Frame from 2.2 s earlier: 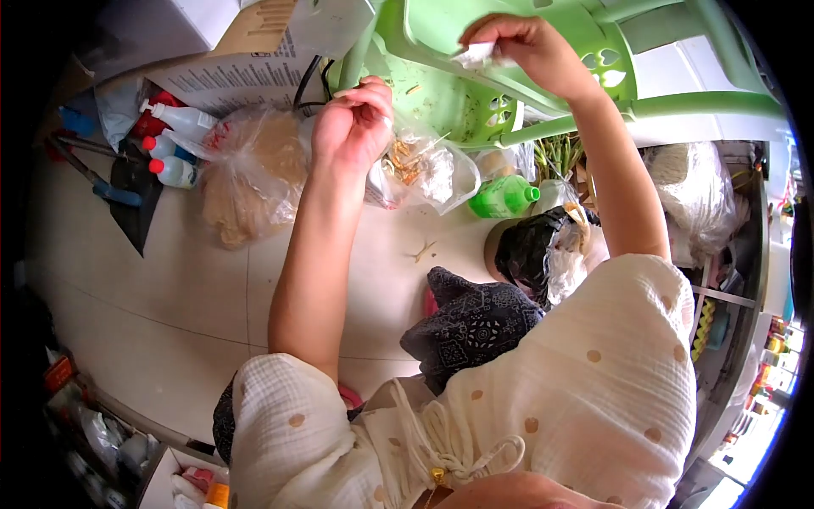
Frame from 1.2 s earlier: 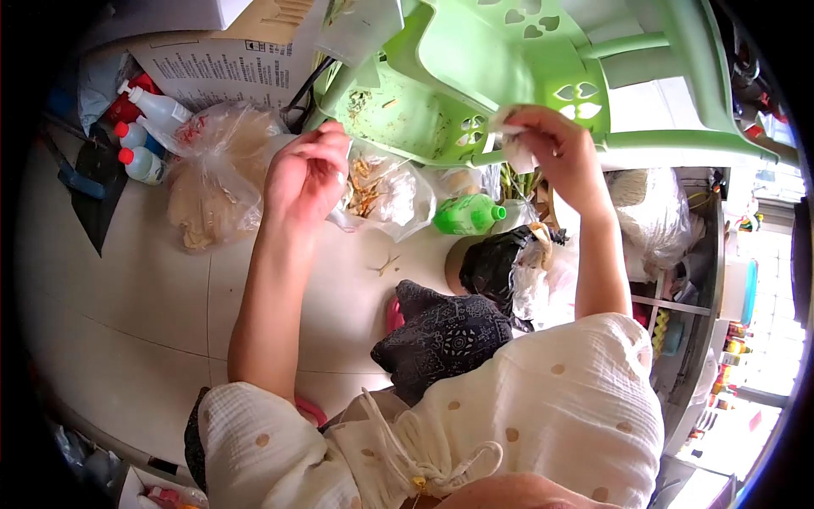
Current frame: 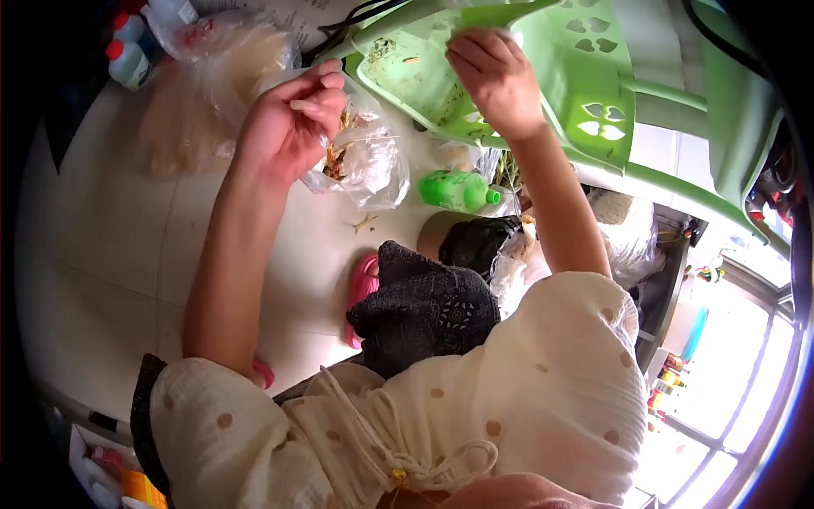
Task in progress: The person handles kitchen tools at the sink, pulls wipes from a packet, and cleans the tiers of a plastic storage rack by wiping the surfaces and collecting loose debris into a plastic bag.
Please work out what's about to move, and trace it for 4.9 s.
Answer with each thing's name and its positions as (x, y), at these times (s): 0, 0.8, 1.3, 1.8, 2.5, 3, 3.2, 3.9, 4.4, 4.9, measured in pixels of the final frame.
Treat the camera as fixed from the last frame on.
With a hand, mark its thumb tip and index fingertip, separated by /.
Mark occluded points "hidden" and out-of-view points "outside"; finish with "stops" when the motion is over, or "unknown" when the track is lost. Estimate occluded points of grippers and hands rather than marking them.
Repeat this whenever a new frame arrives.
white cleaning wipe: (458, 41) (458, 93) (389, 47) (450, 61) (443, 53) (455, 93) (444, 90) (396, 83) (412, 120) (463, 103)
clear plastic bag with scraps: (357, 153) (332, 135) (324, 127) (328, 127) (335, 131) (339, 131) (333, 134) (349, 134) (349, 140) (344, 138)
left hand: (318, 76)/(330, 69) (292, 92)/(319, 76) (275, 106)/(303, 81) (278, 104)/(305, 78) (272, 110)/(298, 92) (279, 98)/(309, 82) (282, 100)/(312, 81) (299, 89)/(324, 68) (300, 92)/(322, 72) (294, 96)/(322, 74)
right hand: (466, 68)/(459, 57) (450, 102)/(457, 103) (397, 48)/(398, 40) (447, 71)/(452, 62) (456, 67)/(441, 58) (457, 99)/(458, 100) (442, 117)/(442, 114) (398, 75)/(397, 75) (412, 109)/(411, 100) (463, 88)/(471, 85)

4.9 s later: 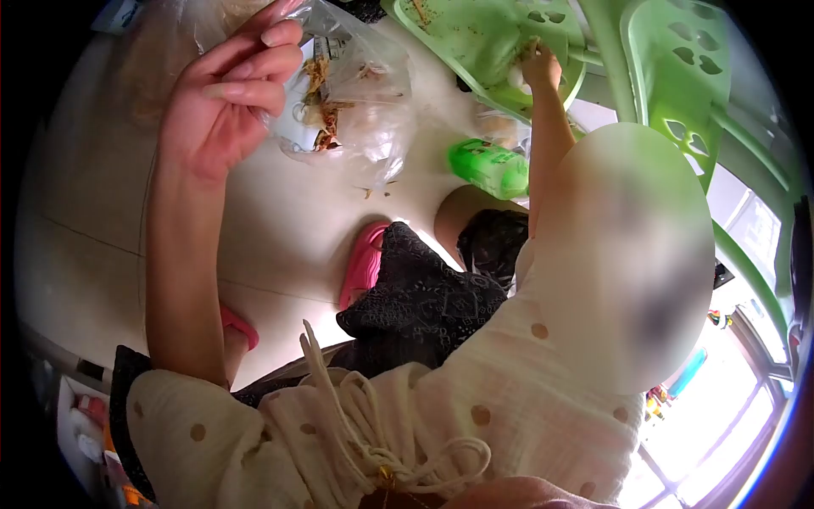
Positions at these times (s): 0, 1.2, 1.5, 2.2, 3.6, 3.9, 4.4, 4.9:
white cleaning wipe: (520, 69) (515, 40) (495, 31) (419, 9) (409, 7) (433, 16) (426, 21) (468, 24)
clear plastic bag with scraps: (346, 99) (327, 65) (325, 68) (344, 79) (352, 78) (353, 80) stops
left hand: (265, 32)/outside (247, 18)/outside (251, 23)/outside (264, 34)/outside (258, 42)/outside (259, 41)/outside (262, 40)/(305, 6) (261, 42)/outside
right hand: (524, 52)/(534, 51) (487, 47)/(509, 36) outside (429, 3)/outside (417, 3)/outside (445, 6)/(430, 1) (435, 13)/(415, 5) (479, 29)/(469, 11)

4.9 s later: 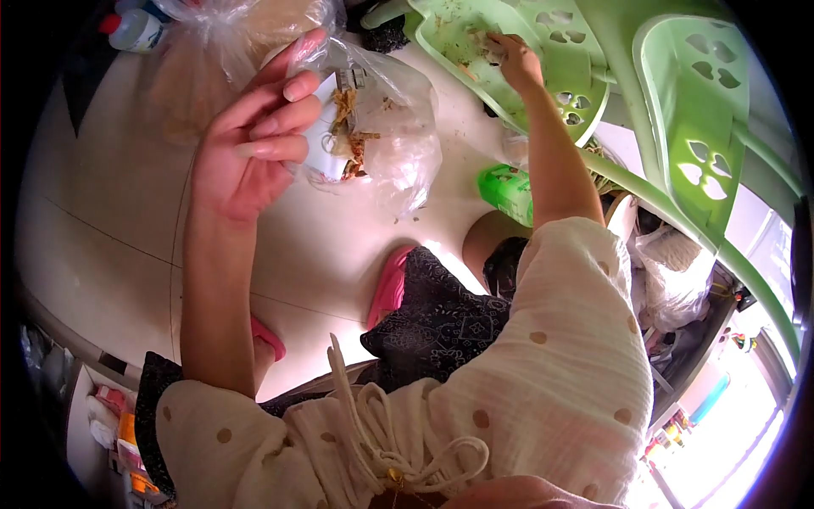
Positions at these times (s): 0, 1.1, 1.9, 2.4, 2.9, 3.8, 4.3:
white cleaning wipe: (491, 48) hidden hidden (465, 104) (352, 95) (527, 75) (469, 42)
clear plastic bag with scraps: (371, 127) (366, 140) (359, 150) (334, 183) (322, 216) (383, 185) (371, 175)
left hand: (282, 88)/(326, 41) (280, 90)/(329, 42) (274, 89)/(313, 50) (270, 83)/(286, 59) (250, 86)/(244, 92) (260, 146)/(314, 98) (258, 121)/(309, 77)
right hand: (503, 54)/(492, 35) (417, 60)/(440, 50) (432, 51)/(450, 53) (512, 64)/(482, 84) (369, 112)/(378, 87) (550, 48)/(556, 48) (478, 62)/(472, 50)

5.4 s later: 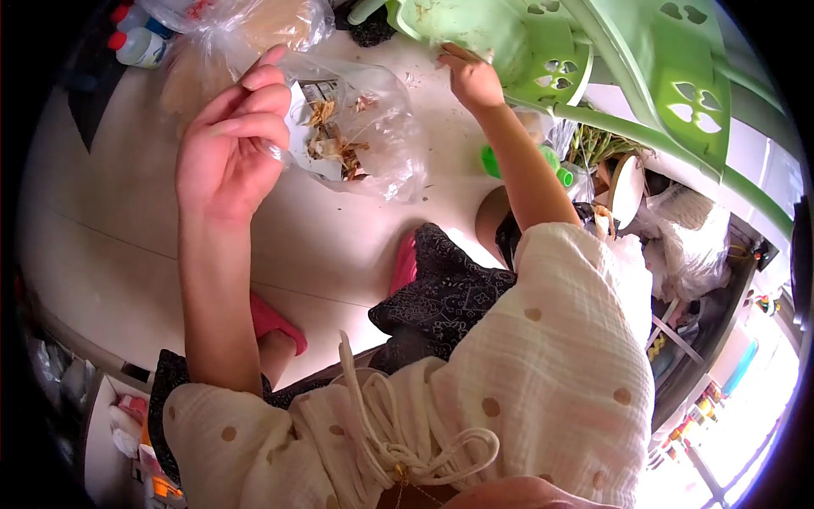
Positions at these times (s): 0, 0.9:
white cleaning wipe: (473, 53) (506, 68)
right hand: (455, 66)/(441, 61) (511, 71)/(512, 69)

